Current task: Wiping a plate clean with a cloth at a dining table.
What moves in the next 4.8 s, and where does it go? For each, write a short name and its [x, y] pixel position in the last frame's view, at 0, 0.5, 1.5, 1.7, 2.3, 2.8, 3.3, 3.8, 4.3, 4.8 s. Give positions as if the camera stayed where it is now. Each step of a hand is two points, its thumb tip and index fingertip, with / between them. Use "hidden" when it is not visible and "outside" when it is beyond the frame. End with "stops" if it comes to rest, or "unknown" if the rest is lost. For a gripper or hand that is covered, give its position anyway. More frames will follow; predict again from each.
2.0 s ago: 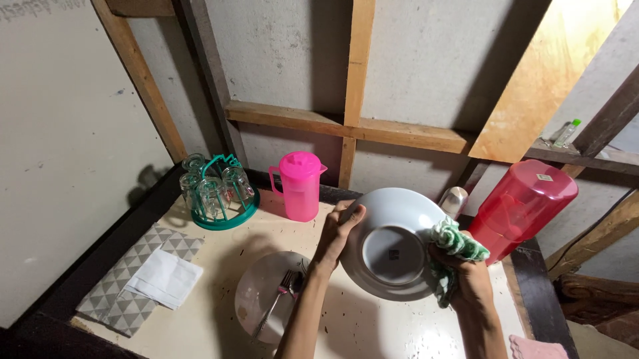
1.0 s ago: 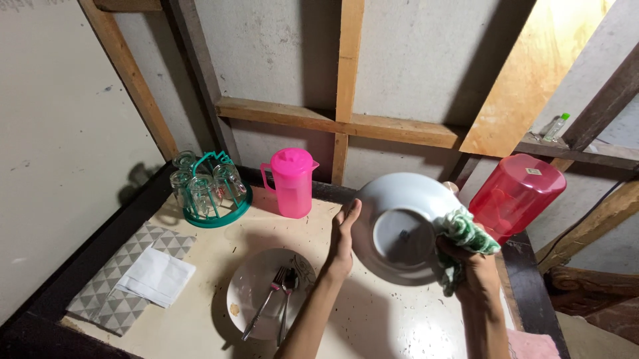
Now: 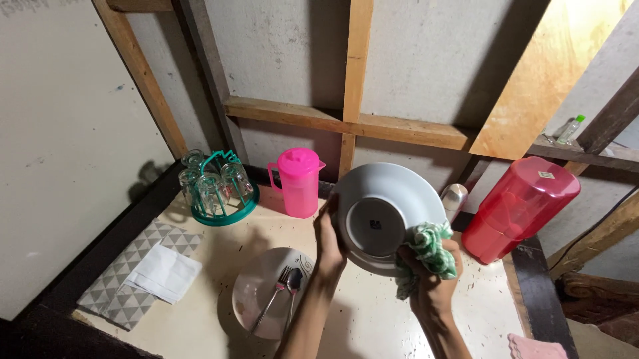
white floral plate: [387, 218] [388, 225] [363, 243] [374, 257] [389, 272] [386, 276] [386, 279] stops
green checkered cloth: [427, 255] [404, 277] [404, 286] [430, 254] [423, 264] [414, 266] [414, 269] [416, 272] [415, 266] [396, 267]
left hand: [337, 199]/[340, 191] [337, 195]/[352, 196] [337, 206]/[348, 210] [353, 210]/[361, 201] [364, 226]/[370, 222] [360, 243]/[369, 232] [357, 247]/[363, 236] [359, 249]/[367, 239] [353, 250]/[363, 241] [345, 255]/[359, 240]
right hand: [403, 254]/[432, 245] [410, 275]/[411, 278] [404, 295]/[393, 287] [427, 252]/[428, 228] [406, 263]/[415, 258] [400, 266]/[408, 261] [400, 267]/[407, 261] [400, 266]/[411, 261] [403, 271]/[405, 257] [416, 282]/[400, 247]

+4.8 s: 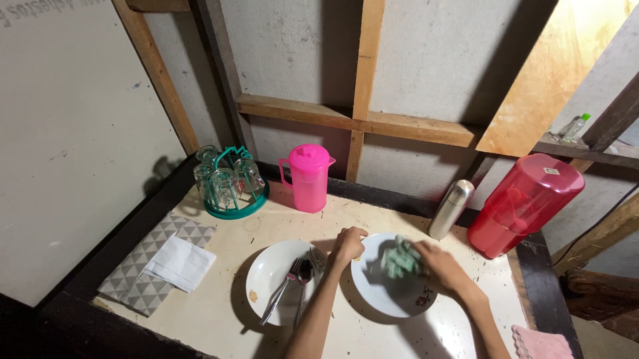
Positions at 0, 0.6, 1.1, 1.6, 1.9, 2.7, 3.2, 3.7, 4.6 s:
white floral plate: [394, 275] [393, 275] [393, 271] [393, 274] [393, 274] [399, 263] [399, 262] [399, 256] [397, 255]
green checkered cloth: [402, 260] [400, 269] [403, 270] [396, 262] [401, 273] [409, 260] [403, 276] [414, 258] [404, 249]
right hand: [422, 275]/[407, 240] [405, 287]/[397, 252] [415, 274]/[401, 251] [421, 267]/[398, 246] [427, 277]/[412, 265] [433, 271]/[412, 251] [429, 290]/[422, 281] [440, 270]/[419, 252] [426, 268]/[412, 237]

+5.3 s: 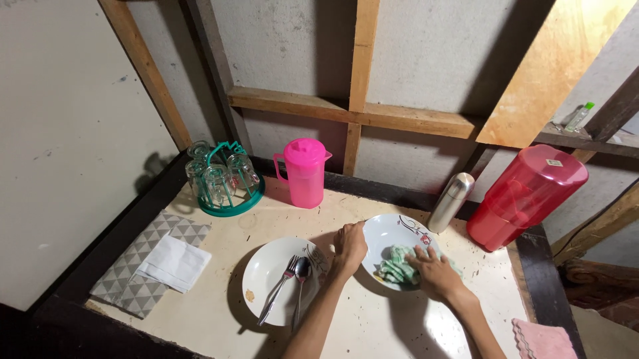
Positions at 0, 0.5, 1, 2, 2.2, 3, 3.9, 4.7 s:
green checkered cloth: [404, 266] [404, 254] [400, 263] [383, 270] [394, 271] [412, 270] [388, 264] [405, 323]
left hand: [352, 237]/[364, 228] [359, 242]/[362, 224] [357, 243]/[362, 229] [349, 242]/[361, 231] [359, 241]/[357, 237] [417, 289]/[415, 259] [390, 277]/[389, 267] [389, 337]/[414, 328]
right hand: [418, 274]/[405, 254] [434, 274]/[409, 246] [419, 277]/[405, 254] [401, 287]/[381, 260] [409, 281]/[402, 244] [429, 246]/[428, 235] [429, 244]/[430, 233] [436, 243]/[434, 235]

